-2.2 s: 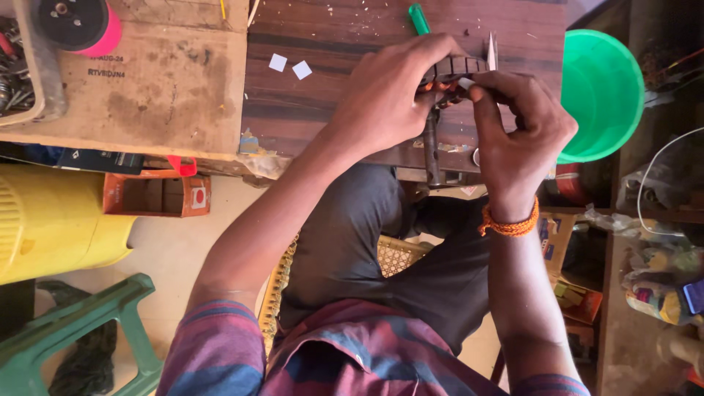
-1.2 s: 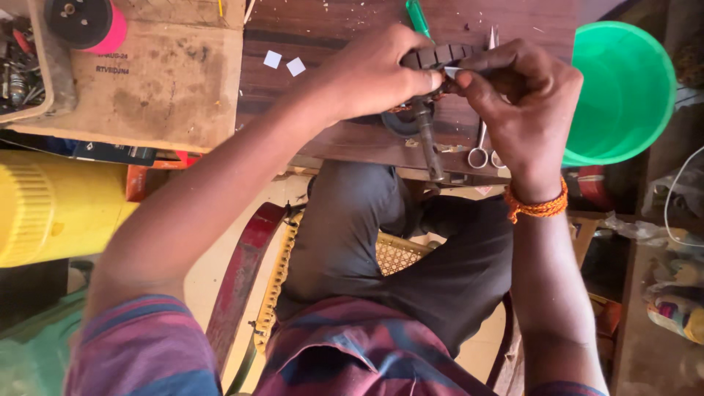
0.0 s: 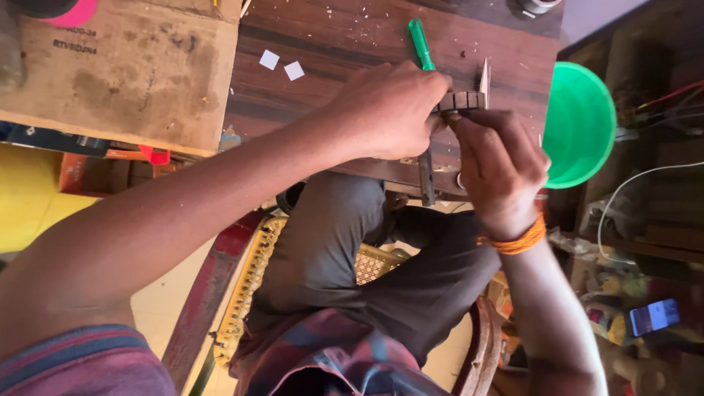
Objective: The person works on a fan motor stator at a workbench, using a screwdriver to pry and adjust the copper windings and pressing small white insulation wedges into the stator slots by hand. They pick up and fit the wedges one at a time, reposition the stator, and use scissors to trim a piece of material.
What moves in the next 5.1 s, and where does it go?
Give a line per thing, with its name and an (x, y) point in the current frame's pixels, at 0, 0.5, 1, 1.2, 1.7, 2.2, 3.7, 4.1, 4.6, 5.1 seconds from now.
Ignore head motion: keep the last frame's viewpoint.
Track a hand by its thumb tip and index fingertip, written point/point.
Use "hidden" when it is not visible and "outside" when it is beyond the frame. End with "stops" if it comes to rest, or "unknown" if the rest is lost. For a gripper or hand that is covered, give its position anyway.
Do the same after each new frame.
fan motor stator with copper windings: (449, 105) (452, 108) (452, 127) (439, 144) (418, 154) (415, 142) (427, 111) stops
green-handled screwdriver: (426, 59) (426, 59) (426, 59) (426, 59) (426, 59) (426, 59) (426, 59) (426, 59) (426, 59) (410, 61)
left hand: (431, 125)/(426, 105) (435, 128)/(436, 104) (438, 140)/(448, 109) (421, 154)/(435, 124) (412, 184)/(424, 137) (413, 165)/(409, 126) (424, 134)/(413, 97) (423, 139)/(416, 103) (419, 142)/(418, 102) (413, 140)/(420, 108)
right hand: (462, 125)/(457, 117) (467, 132)/(459, 122) (433, 143)/(478, 94) (427, 154)/(465, 113) (421, 169)/(451, 138) (413, 159)/(446, 124) (431, 128)/(460, 97) (439, 142)/(452, 123) (509, 95)/(501, 78) (399, 62)/(407, 28)

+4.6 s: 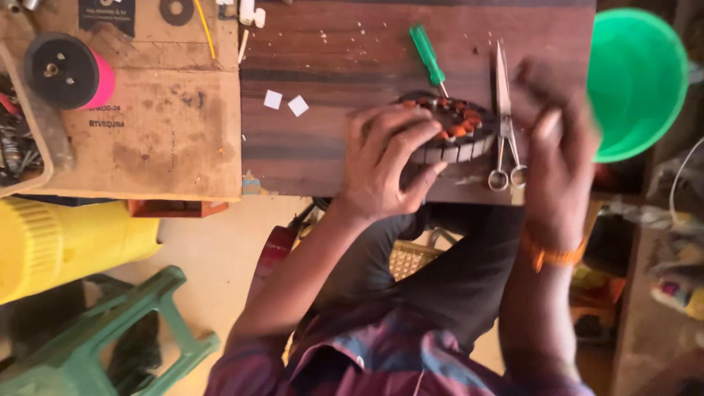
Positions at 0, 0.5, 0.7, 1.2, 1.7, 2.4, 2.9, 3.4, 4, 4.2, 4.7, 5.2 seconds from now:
green-handled screwdriver: (432, 68) (423, 63) (424, 66) (622, 131) (553, 166) (555, 170) (542, 182) (531, 185) (514, 193) (513, 191) (511, 188) (604, 156)
left hand: (440, 160)/(432, 126) (433, 159)/(434, 132) (434, 159)/(429, 134) (440, 155)/(438, 122) (460, 139)/(437, 118) (436, 152)/(444, 121) (444, 148)/(453, 122) (442, 150)/(452, 120) (437, 148)/(455, 119) (441, 146)/(453, 118) (429, 150)/(456, 115) (438, 164)/(446, 127)
right hand: (534, 108)/(525, 82) (413, 64)/(417, 25) (416, 80)/(411, 33) (615, 128)/(678, 90) (561, 164)/(618, 136) (544, 163)/(619, 154) (529, 171)/(577, 173) (522, 171)/(565, 186) (486, 171)/(507, 165) (484, 169)/(507, 167) (483, 173)/(501, 165) (579, 160)/(664, 141)

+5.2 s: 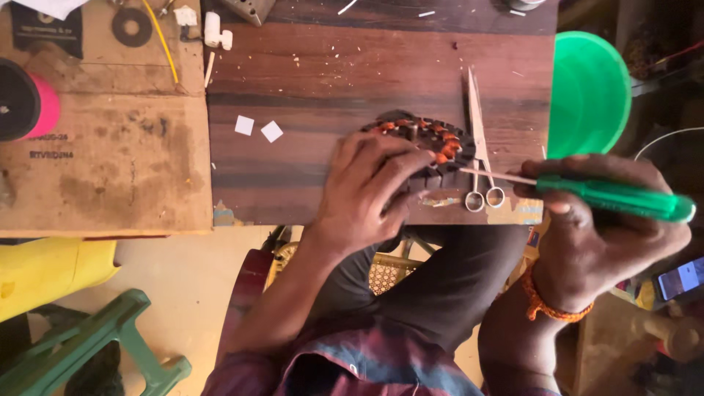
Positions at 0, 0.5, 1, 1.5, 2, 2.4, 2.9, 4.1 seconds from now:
fan motor stator with copper windings: (420, 148) (420, 152) (422, 150) (423, 148) (424, 148) (428, 144) (433, 142) (433, 156)
green-handled screwdriver: (574, 189) (554, 194) (540, 176) (520, 181) (613, 208) (630, 225) (638, 253) (504, 223)
left hand: (417, 189)/(424, 156) (423, 204)/(435, 146) (424, 199)/(445, 156) (424, 194)/(443, 146) (409, 186)/(431, 133) (397, 168)/(418, 142) (403, 151)/(427, 131) (424, 178)/(450, 152)
right hand: (553, 194)/(625, 173) (530, 191)/(555, 173) (511, 166)/(530, 149) (481, 170)/(506, 151) (626, 216)/(632, 193) (662, 242)/(658, 221) (677, 269)/(669, 255) (477, 209)/(502, 197)

